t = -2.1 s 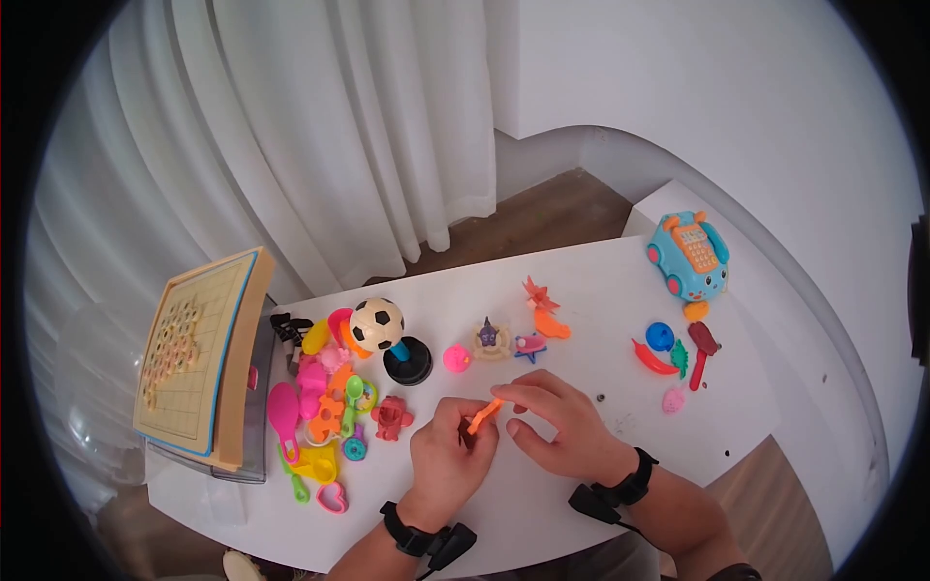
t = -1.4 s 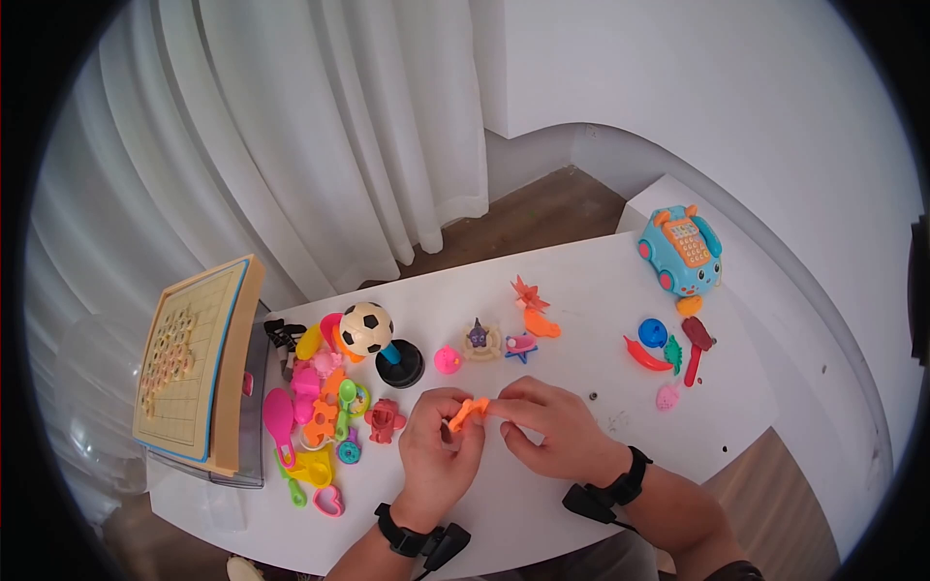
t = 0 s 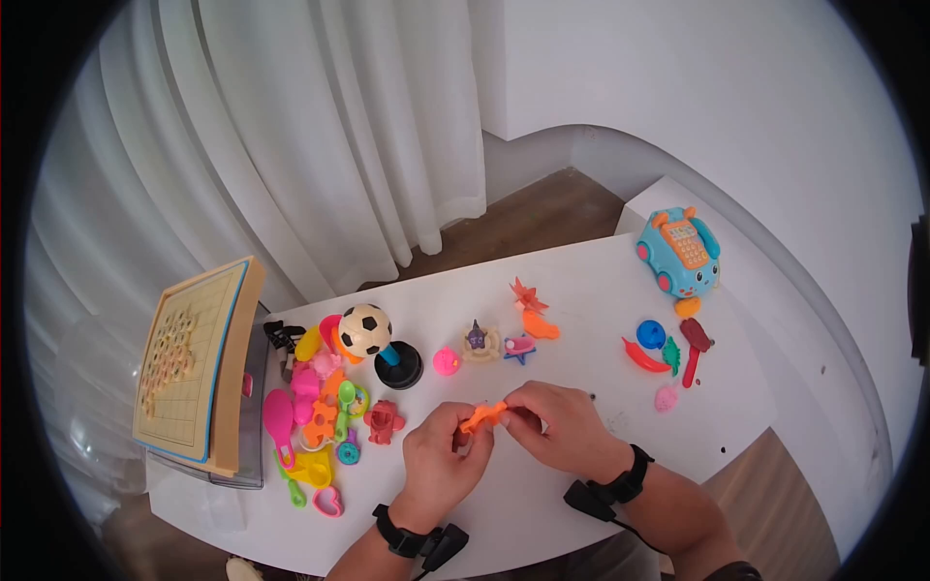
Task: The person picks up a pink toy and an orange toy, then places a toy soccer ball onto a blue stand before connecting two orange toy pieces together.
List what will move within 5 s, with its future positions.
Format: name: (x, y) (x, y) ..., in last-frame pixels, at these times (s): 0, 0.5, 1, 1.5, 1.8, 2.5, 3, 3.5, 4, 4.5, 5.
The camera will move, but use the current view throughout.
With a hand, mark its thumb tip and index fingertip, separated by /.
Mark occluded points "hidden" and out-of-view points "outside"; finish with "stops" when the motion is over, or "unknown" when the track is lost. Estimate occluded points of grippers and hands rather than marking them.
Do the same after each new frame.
orange toy dinosaur: (484, 417) (509, 380) (503, 384) (489, 377) stops
light pink toy fish: hidden (467, 423) (463, 417) (445, 415) (436, 431) (449, 437) (455, 453) (460, 449) (470, 450) (494, 434) (485, 408)
left hand: (486, 424)/(474, 416) (473, 417)/(454, 401) (476, 418)/(454, 408) (448, 419)/(444, 425) (442, 435)/(437, 433) (464, 442)/(442, 436) (470, 459)/(458, 441) (469, 454)/(448, 426) (472, 452)/(457, 437) (491, 443)/(479, 424) (507, 408)/(490, 377)
right hand: (506, 420)/(510, 406) (531, 385)/(538, 381) (522, 386)/(533, 392) (520, 379)/(533, 389) (530, 400)/(540, 410) (541, 418)/(546, 425) (546, 413)/(549, 420) (535, 413)/(542, 416) (533, 420)/(540, 422) (535, 418)/(529, 412) (507, 385)/(500, 383)

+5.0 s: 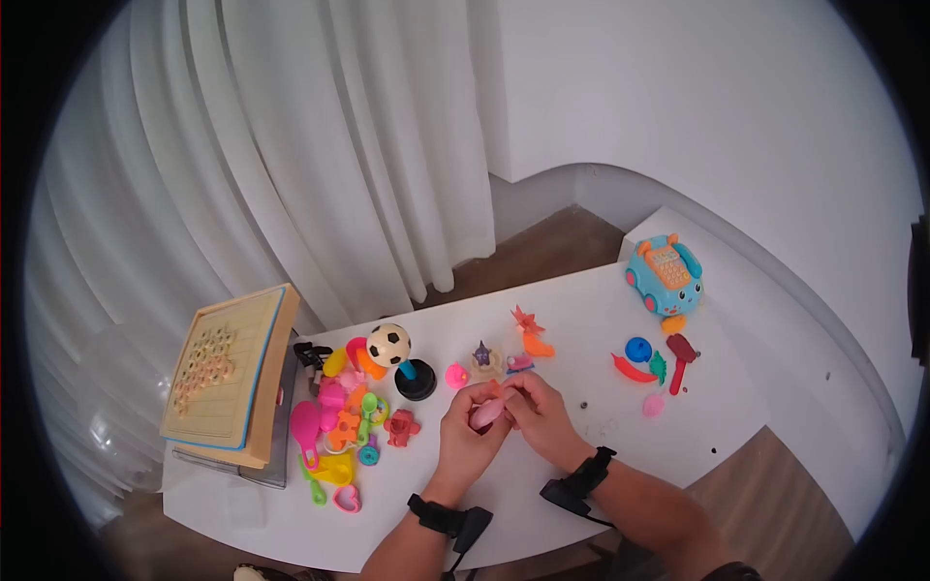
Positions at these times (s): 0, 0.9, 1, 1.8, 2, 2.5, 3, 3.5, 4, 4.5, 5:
light pink toy fish: (488, 411) (489, 404) (491, 405) (499, 408) (502, 410) (510, 416) (508, 418) (500, 414) (511, 414) (499, 420) (480, 418)
left hand: (508, 411)/(493, 385) (492, 420)/(481, 397) (489, 421)/(478, 398) (499, 424)/(494, 392) (504, 425)/(499, 394) (512, 434)/(503, 401) (512, 435)/(504, 402) (506, 430)/(492, 399) (515, 436)/(496, 397) (512, 432)/(496, 403) (485, 412)/(465, 408)
right hand: (507, 391)/(502, 391) (514, 393)/(513, 391) (514, 393)/(514, 392) (516, 393)/(506, 399) (517, 392)/(507, 399) (516, 394)/(503, 407) (514, 399)/(502, 414) (504, 405)/(489, 399) (526, 384)/(489, 403) (507, 409)/(485, 409) (503, 416)/(502, 415)

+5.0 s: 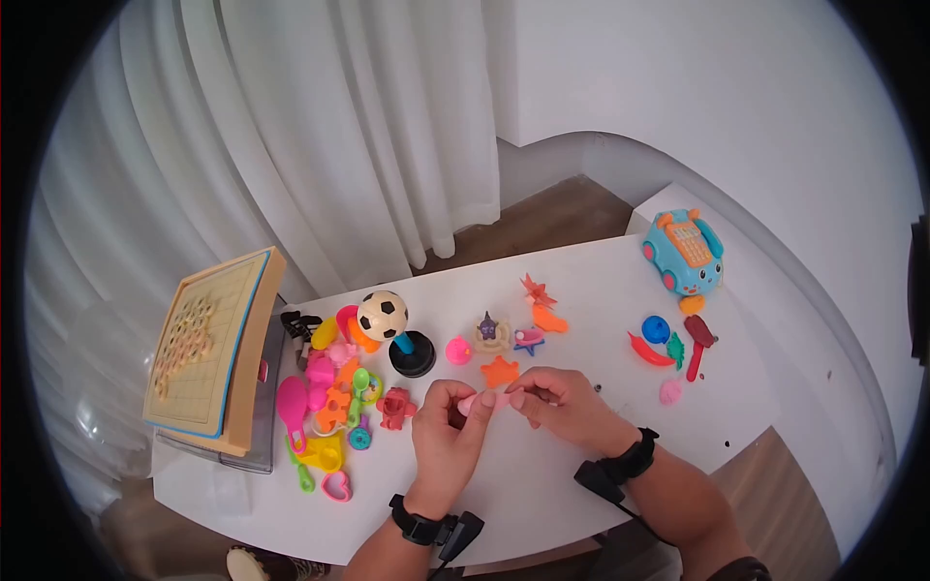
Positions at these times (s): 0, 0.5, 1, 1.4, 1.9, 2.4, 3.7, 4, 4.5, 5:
left hand: (492, 396)/(468, 390) (499, 416)/(481, 379) (488, 417)/(480, 396) stops
right hand: (511, 401)/(510, 398) (522, 384)/(523, 387) (523, 400)/(521, 391) stops

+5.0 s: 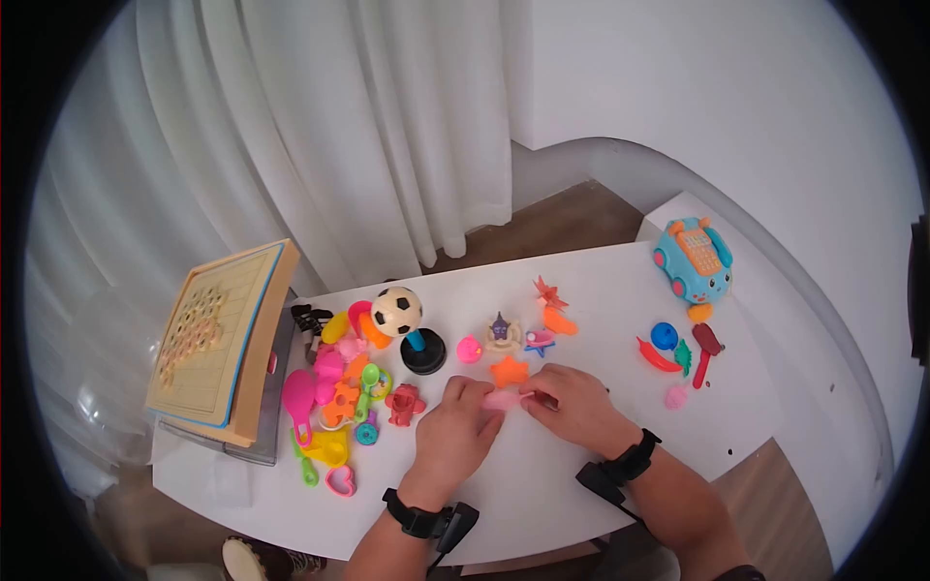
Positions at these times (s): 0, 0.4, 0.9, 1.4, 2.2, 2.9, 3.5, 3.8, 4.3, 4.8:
light pink toy fish: (503, 399) (500, 398) (505, 397) (505, 389) (496, 414) stops
pink heart-shaped cutter: (341, 481) (341, 481) (348, 478) (513, 448) (497, 427) stops
left hand: (496, 418)/(487, 392) (481, 432)/(465, 404) (361, 494)/(330, 479) (531, 458)/(497, 436) (498, 446)/(488, 374) (504, 439)/(488, 379) (506, 435)/(494, 404) (506, 438)/(489, 399) stops
right hand: (527, 404)/(526, 393) (526, 404)/(530, 395) (531, 402)/(533, 397) (531, 400)/(533, 390) (524, 418)/(527, 410) (525, 417)/(529, 407) (526, 420)/(527, 408) (525, 420)/(526, 406) (523, 422)/(525, 404) (524, 428)/(525, 409)

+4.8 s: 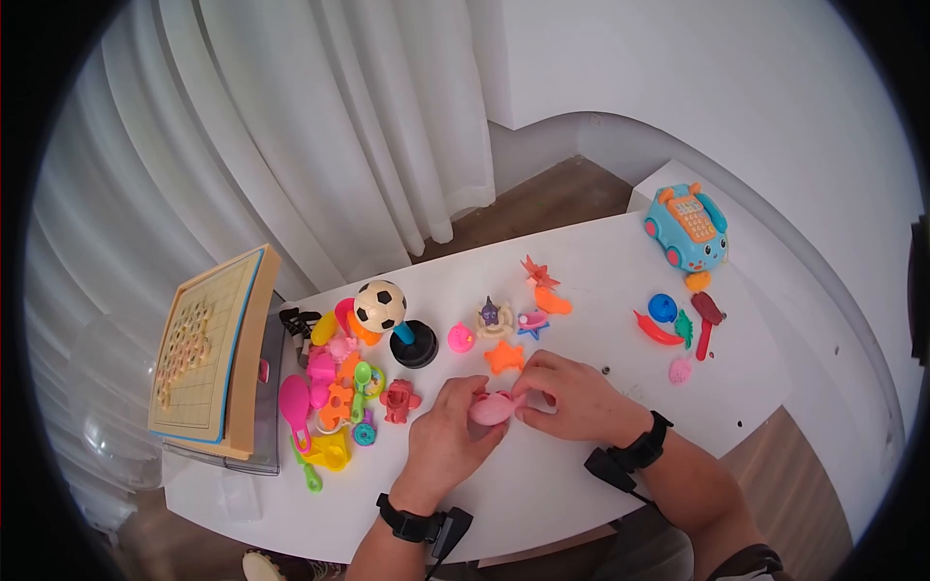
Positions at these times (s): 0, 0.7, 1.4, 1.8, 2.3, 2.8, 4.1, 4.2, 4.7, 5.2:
light pink toy fish: (493, 408) (480, 401) (459, 383) (454, 380) stops
pink heart-shaped cutter: (493, 415) (478, 415) (461, 397) stops
green toy dinosaur: (684, 328) (684, 328) (684, 328) (684, 328) (684, 328) (684, 328) (530, 408) (510, 421) (516, 407) (565, 327)
left hand: (504, 425)/(484, 383) (490, 421)/(464, 381) (466, 404)/(443, 359) (463, 404)/(434, 354) (461, 399)/(431, 354) (463, 404)/(427, 355) (499, 433)/(478, 396) (498, 432)/(482, 398) (508, 422)/(502, 418) (477, 380)/(475, 371)
right hand: (523, 416)/(522, 395) (526, 377)/(528, 369) (523, 378)/(528, 372) (524, 381)/(527, 378) (524, 383)/(526, 379) (579, 340)/(578, 333) (547, 399)/(527, 392) (527, 409)/(506, 404) (534, 412)/(535, 399) (582, 340)/(586, 334)

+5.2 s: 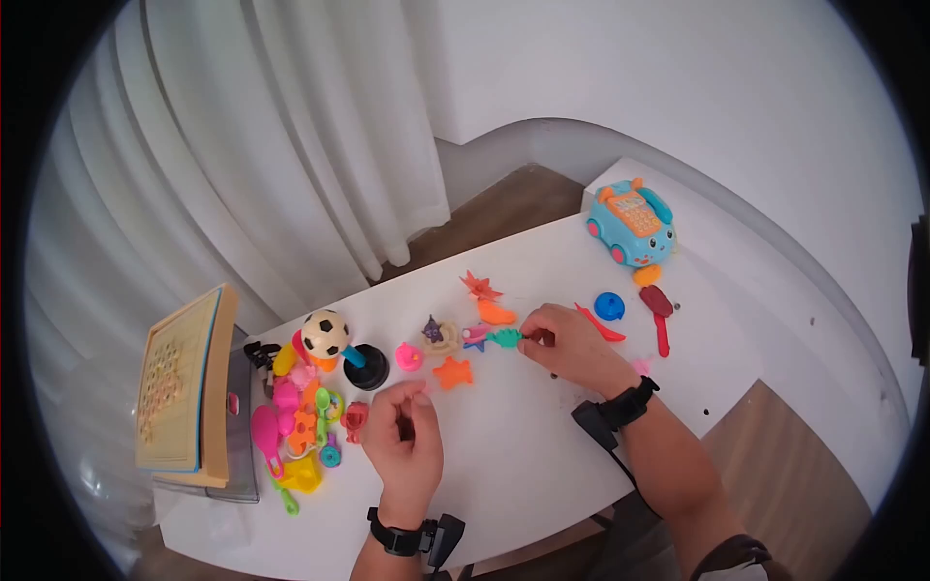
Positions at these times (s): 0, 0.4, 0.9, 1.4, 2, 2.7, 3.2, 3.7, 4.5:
orange toy dinosaur: (453, 373) (453, 373) (453, 373) (453, 373) (453, 373) (456, 379) (485, 408) (471, 402) (530, 304)
left hand: (418, 397)/(416, 388) (439, 413)/(436, 405) (440, 414)/(438, 405) (427, 410)/(426, 403) (418, 403)/(419, 398) (415, 406)/(415, 396) (487, 434)/(465, 393) (481, 425)/(452, 392) (478, 422)/(472, 409)
right hand: (524, 348)/(529, 342) (533, 339)/(536, 332) (531, 342)/(531, 327) (565, 313)/(562, 301) (644, 315)/(638, 302) (470, 387)/(473, 377) (502, 400)/(508, 405) (490, 403)/(491, 396) (550, 309)/(550, 306)

